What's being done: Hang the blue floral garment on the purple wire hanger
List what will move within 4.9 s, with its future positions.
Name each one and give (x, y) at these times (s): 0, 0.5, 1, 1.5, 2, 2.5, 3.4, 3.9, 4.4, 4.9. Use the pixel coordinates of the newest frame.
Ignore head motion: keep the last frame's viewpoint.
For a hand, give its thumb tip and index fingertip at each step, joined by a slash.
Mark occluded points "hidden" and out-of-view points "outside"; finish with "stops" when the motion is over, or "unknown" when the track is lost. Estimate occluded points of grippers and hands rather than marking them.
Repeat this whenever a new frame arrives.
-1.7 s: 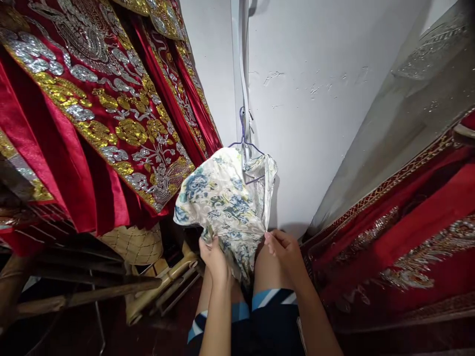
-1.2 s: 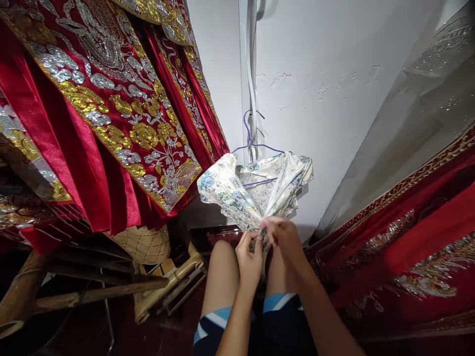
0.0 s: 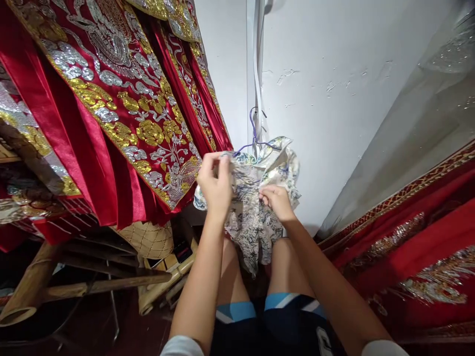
blue floral garment: (251, 203) (268, 200) (282, 248) (273, 239) (249, 217) (260, 205) (261, 203) (215, 272) (251, 212) (249, 200)
purple wire hanger: (254, 153) (254, 153) (254, 153) (254, 153) (254, 153) (270, 151) (261, 145) (212, 230) (281, 151) (267, 148)
left hand: (225, 157)/(227, 159) (233, 207)/(234, 206) (290, 231)/(294, 231) (251, 244)/(239, 249) (211, 193)/(215, 198) (214, 169)/(223, 166) (215, 158)/(216, 154) (211, 174)/(224, 192) (212, 182)/(234, 181) (239, 216)/(232, 209)
right hand: (260, 188)/(262, 197) (273, 222)/(274, 235) (296, 219)/(274, 235) (282, 198)/(281, 189) (281, 178)/(288, 184) (298, 171)/(302, 150) (329, 148)/(313, 154) (259, 244)/(245, 204) (308, 195)/(315, 179) (302, 178)/(310, 165)

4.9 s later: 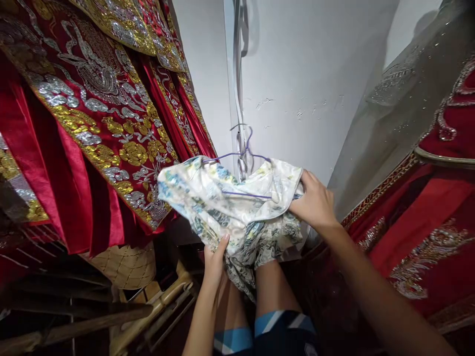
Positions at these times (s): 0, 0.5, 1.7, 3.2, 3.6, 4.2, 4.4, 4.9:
blue floral garment: (236, 216) (241, 231) (247, 214) (267, 273) (262, 274) (233, 229) (236, 230) (254, 219)
purple wire hanger: (245, 170) (252, 175) (252, 175) (252, 175) (252, 175) (252, 175) (252, 175) (256, 168)
left hand: (227, 233)/(220, 226) (243, 247)/(230, 231) (248, 254)/(253, 258) (266, 232)/(268, 232) unknown
right hand: (282, 192)/(289, 180) (275, 211)/(276, 186) (258, 179)/(256, 187) (262, 251)/(254, 255) (270, 236)/(260, 226) (252, 191)/(251, 195) (256, 196)/(255, 203) (300, 191)/(295, 186)

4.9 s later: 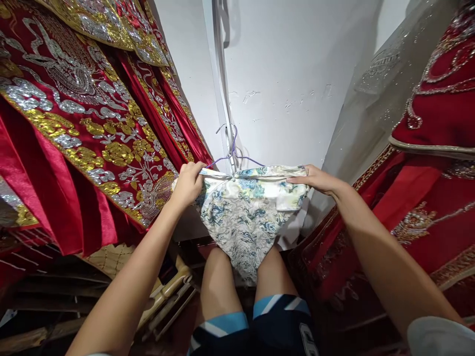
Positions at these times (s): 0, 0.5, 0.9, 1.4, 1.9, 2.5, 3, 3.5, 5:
blue floral garment: (243, 213) (246, 220) (251, 225) (236, 223) (225, 221) (226, 219) (230, 211) (231, 210) (248, 253)
left hand: (201, 174)/(208, 171) (196, 179)/(194, 186) (217, 169)/(217, 174) unknown
right hand: (286, 183)/(282, 179) (295, 172)/(282, 174) (331, 206)/(286, 203) (294, 259)/(261, 257) (250, 238)/(251, 244) (240, 241)/(241, 255) (237, 228)/(234, 238) (235, 178)/(232, 186) (243, 244)/(238, 248)

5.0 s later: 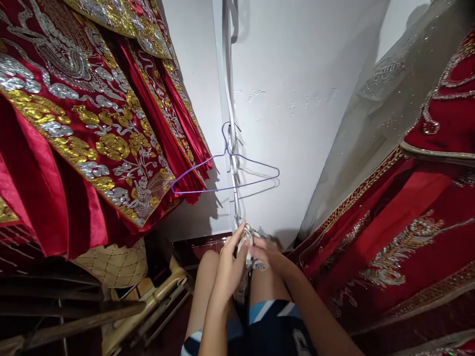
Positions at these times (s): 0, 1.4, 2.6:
blue floral garment: (249, 257) (235, 222) (248, 218)
purple wire hanger: (226, 172) (226, 172) (234, 164)
left hand: (250, 240)/(249, 226) (200, 190)/(201, 186) (202, 173)/(203, 173)
right hand: (245, 247)/(238, 252) (259, 193)/(260, 197) (277, 161)/(259, 175)

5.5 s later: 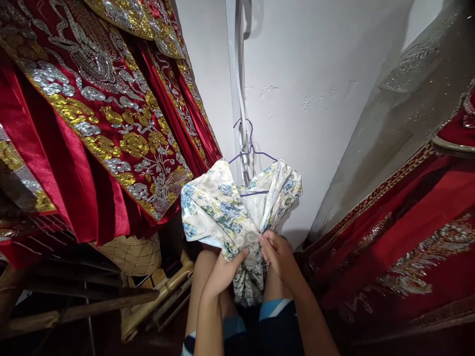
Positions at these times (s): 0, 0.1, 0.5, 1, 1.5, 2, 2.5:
blue floral garment: (241, 218) (240, 218) (246, 207) (252, 211) (245, 207) (271, 228) (280, 250)
left hand: (242, 244)/(240, 237) (232, 239)/(227, 234) (262, 246)/(266, 252) (247, 215)/(246, 203) (198, 163)/(200, 166) (240, 202)/(240, 209) (267, 238)/(270, 241)

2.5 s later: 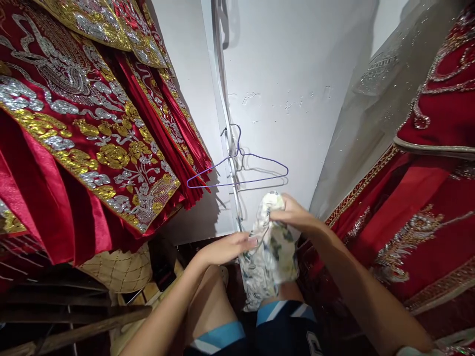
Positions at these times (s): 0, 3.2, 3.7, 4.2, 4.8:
blue floral garment: (269, 252) hidden (224, 227) (228, 221) (220, 218)
purple wire hanger: (239, 170) hidden (231, 168) (227, 172) (227, 172)
right hand: (266, 217)/(263, 214) (291, 228)/(276, 225) (281, 230)/(271, 235) (247, 243)/(254, 252) (242, 247)/(243, 261)

